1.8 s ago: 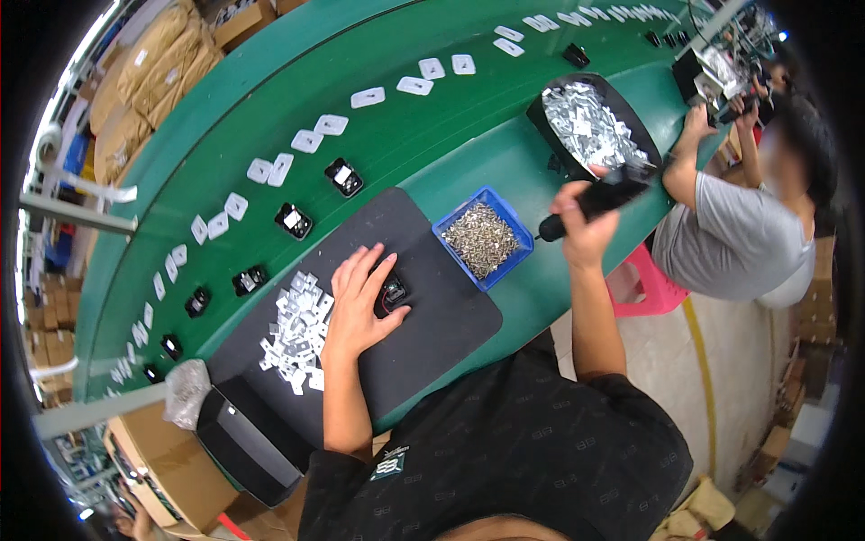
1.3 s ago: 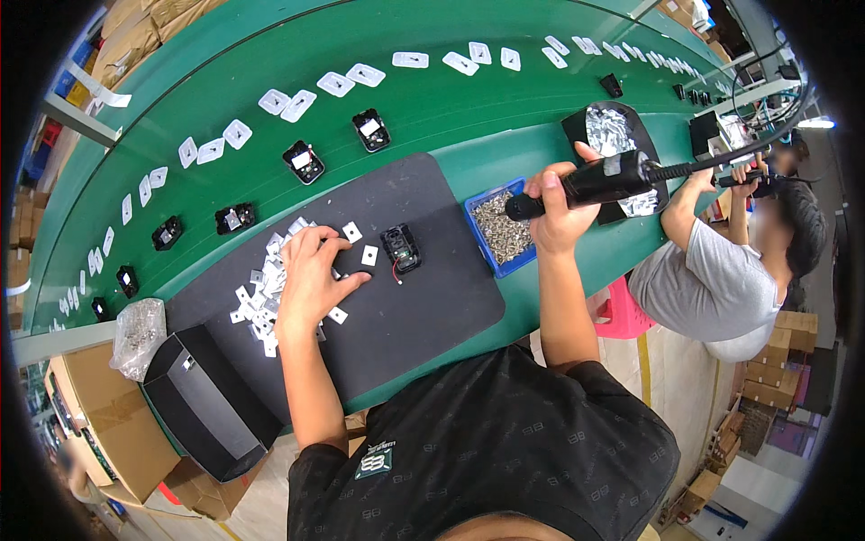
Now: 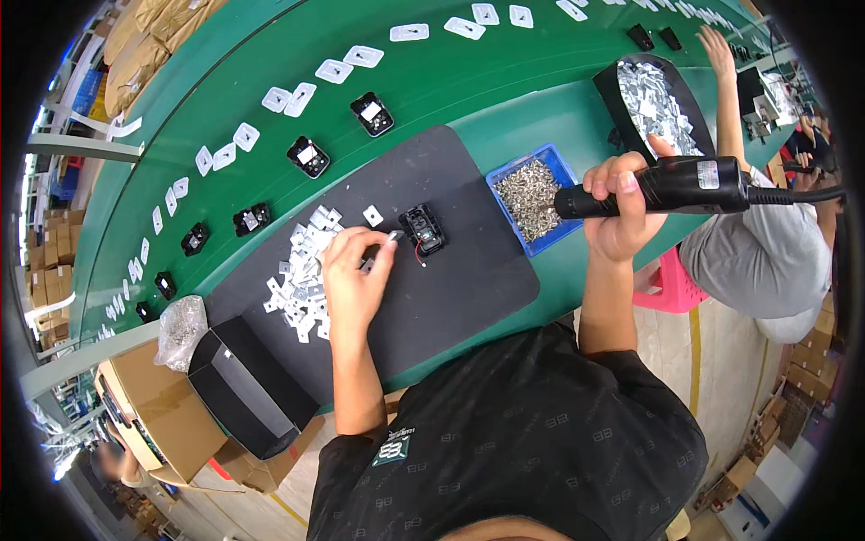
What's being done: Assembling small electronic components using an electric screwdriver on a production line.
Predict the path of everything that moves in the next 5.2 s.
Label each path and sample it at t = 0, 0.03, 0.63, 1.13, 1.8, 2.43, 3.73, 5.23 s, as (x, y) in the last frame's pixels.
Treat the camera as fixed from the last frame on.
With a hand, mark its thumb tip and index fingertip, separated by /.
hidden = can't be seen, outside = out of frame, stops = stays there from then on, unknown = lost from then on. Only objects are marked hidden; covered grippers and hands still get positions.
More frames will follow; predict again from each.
black electric screwdriver: (651, 188) (649, 187) (652, 202) (646, 234) (645, 239) (624, 208) (548, 184) (597, 131)
black plastic housing: (423, 229) (423, 229) (421, 229) (430, 222) (430, 222) (430, 222) (460, 227) (474, 218)
small metal plate with hole: (393, 237) (401, 236) (417, 223) (429, 220) (429, 220) (429, 220) (455, 222) (452, 214)
small silver screw: hidden hidden hidden (493, 259) (493, 267) (491, 241) hidden hidden
left hand: (390, 248)/(383, 243) (396, 247)/(388, 241) (414, 227)/(401, 207) (488, 280)/(482, 242) (493, 270)/(489, 257) (440, 258)/(398, 193) (475, 253)/(445, 201) (453, 246)/(430, 193)
right hand: (626, 178)/(653, 131) (626, 175)/(654, 131) (622, 195)/(646, 146) (643, 251)/(654, 158) (647, 265)/(655, 164) (588, 222)/(617, 135) (480, 196)/(509, 150) (581, 147)/(606, 118)

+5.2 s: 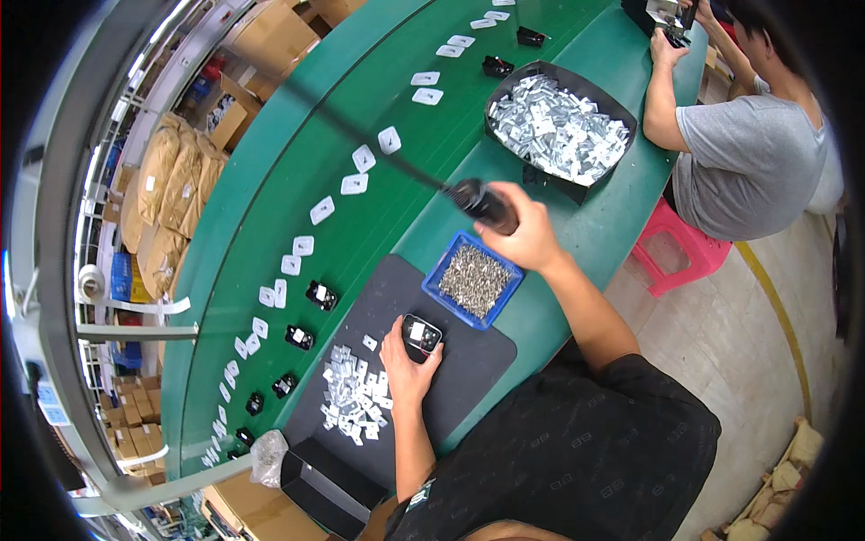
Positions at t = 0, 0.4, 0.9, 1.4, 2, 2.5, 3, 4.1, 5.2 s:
black electric screwdriver: (487, 206) (449, 231) (437, 273) (447, 294) (469, 304) (482, 233) (574, 214) (496, 254) (527, 270)
black plastic housing: (420, 335) (373, 265) hidden hidden (334, 292) stops
black plastic housing: (497, 66) (497, 66) (497, 66) (497, 66) (447, 123) (391, 350) (409, 362) stops
small metal plate with hole: (418, 331) (370, 261) hidden hidden hidden (340, 282) stops
left hand: (439, 349)/(401, 319) (385, 278)/(348, 256) (382, 240)/(355, 206) (474, 91)/(470, 69) (438, 150)/(439, 140) (405, 364)/(398, 356) (440, 371)/(416, 358) (397, 401)/(377, 394) (408, 402)/(401, 400)
right hand: (480, 229)/(487, 188) (464, 253)/(457, 212) (458, 283)/(445, 246) (467, 297)/(453, 252) (485, 302)/(466, 268) (478, 258)/(469, 215) (540, 225)/(549, 167) (472, 255)/(479, 195) (510, 270)/(522, 203)

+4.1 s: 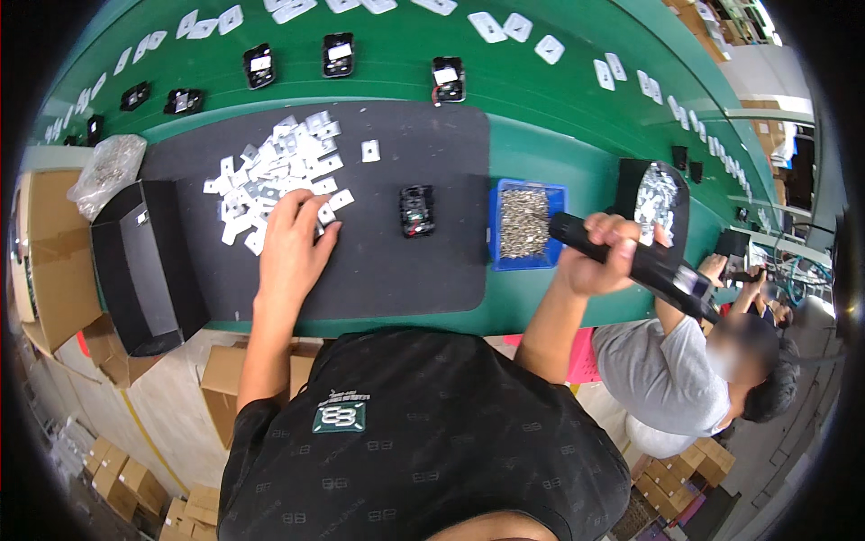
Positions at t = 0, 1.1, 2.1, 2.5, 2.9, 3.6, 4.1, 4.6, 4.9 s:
black electric screwdriver: (630, 261) (629, 293) (626, 321) (623, 329) (624, 337) (610, 331) (599, 326) (570, 321) (547, 274)
small metal plate with hole: hidden (352, 231) (419, 204) stops
small silver screw: hidden hidden (507, 265) (480, 281) (479, 286) (462, 280) (458, 272) (442, 265) (423, 221)
left hand: (332, 227)/(323, 200) (345, 240)/(341, 231) (403, 215)/(409, 179) (462, 289)/(476, 265) (464, 295)/(467, 275) (459, 288)/(463, 272) (448, 281)/(450, 265) (436, 276)/(442, 259) (412, 264)/(431, 185)
right hand: (627, 244)/(664, 226) (630, 283)/(669, 264) (631, 345)/(669, 283) (628, 364)/(673, 304) (627, 373)/(677, 313) unknown

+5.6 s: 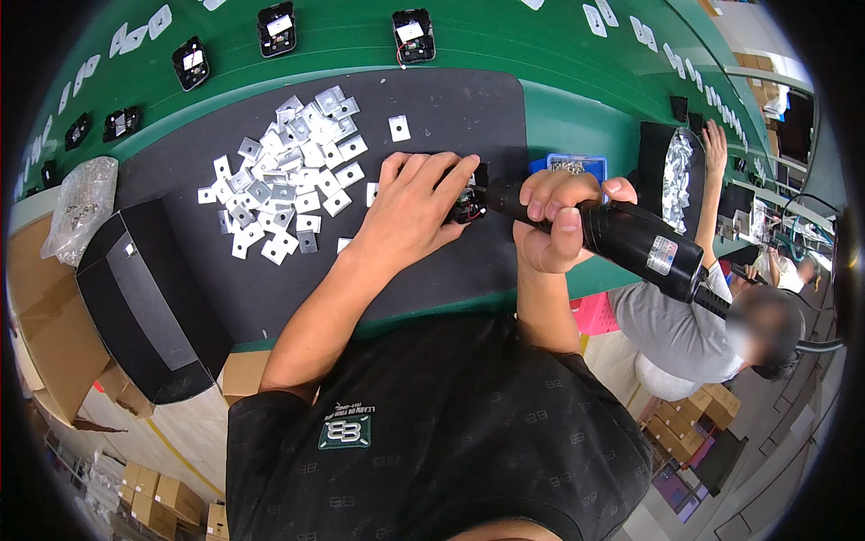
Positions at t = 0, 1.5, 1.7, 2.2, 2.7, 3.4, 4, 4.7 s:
black electric screwdriver: (601, 230) (619, 270) (630, 237) (595, 187) (620, 228) (614, 218) (642, 227) (698, 303)
black plastic housing: (468, 193) (456, 183) (452, 163) (459, 23) (464, 27) (471, 31) stops
black plastic housing: (679, 108) (679, 108) (679, 108) (679, 108) (679, 108) (479, 85) (441, 214) (450, 211)
small metal plate with hole: hidden (459, 175) (457, 158) (470, 26) stops
left hand: (453, 221)/(474, 161) (446, 206)/(460, 142) (443, 187)/(449, 122) (454, 51)/outside (652, 82)/(676, 82) (453, 107)/(440, 92) (427, 244)/(433, 208) (345, 262)/(338, 254)
right hand: (567, 217)/(616, 179) (596, 254)/(630, 238) (601, 222)/(637, 212) (579, 218)/(607, 177) (605, 248)/(634, 207) (597, 235)/(623, 200) (630, 220)/(651, 196) (709, 313)/(731, 285)

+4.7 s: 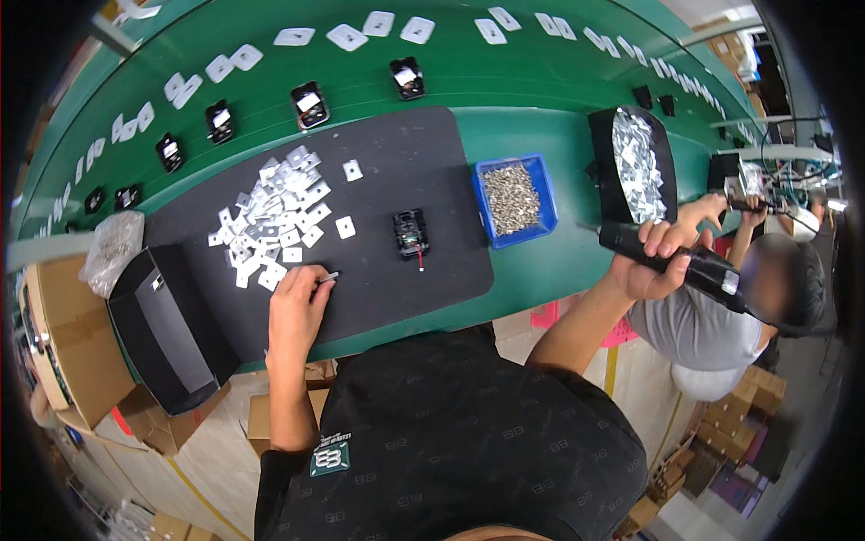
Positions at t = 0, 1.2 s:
black electric screwdriver: (672, 261) (618, 208)
small metal plate with hole: (330, 277) (399, 249)
left hand: (331, 288)/(324, 280) (398, 257)/(392, 247)
right hand: (686, 266)/(704, 231) (613, 198)/(641, 168)

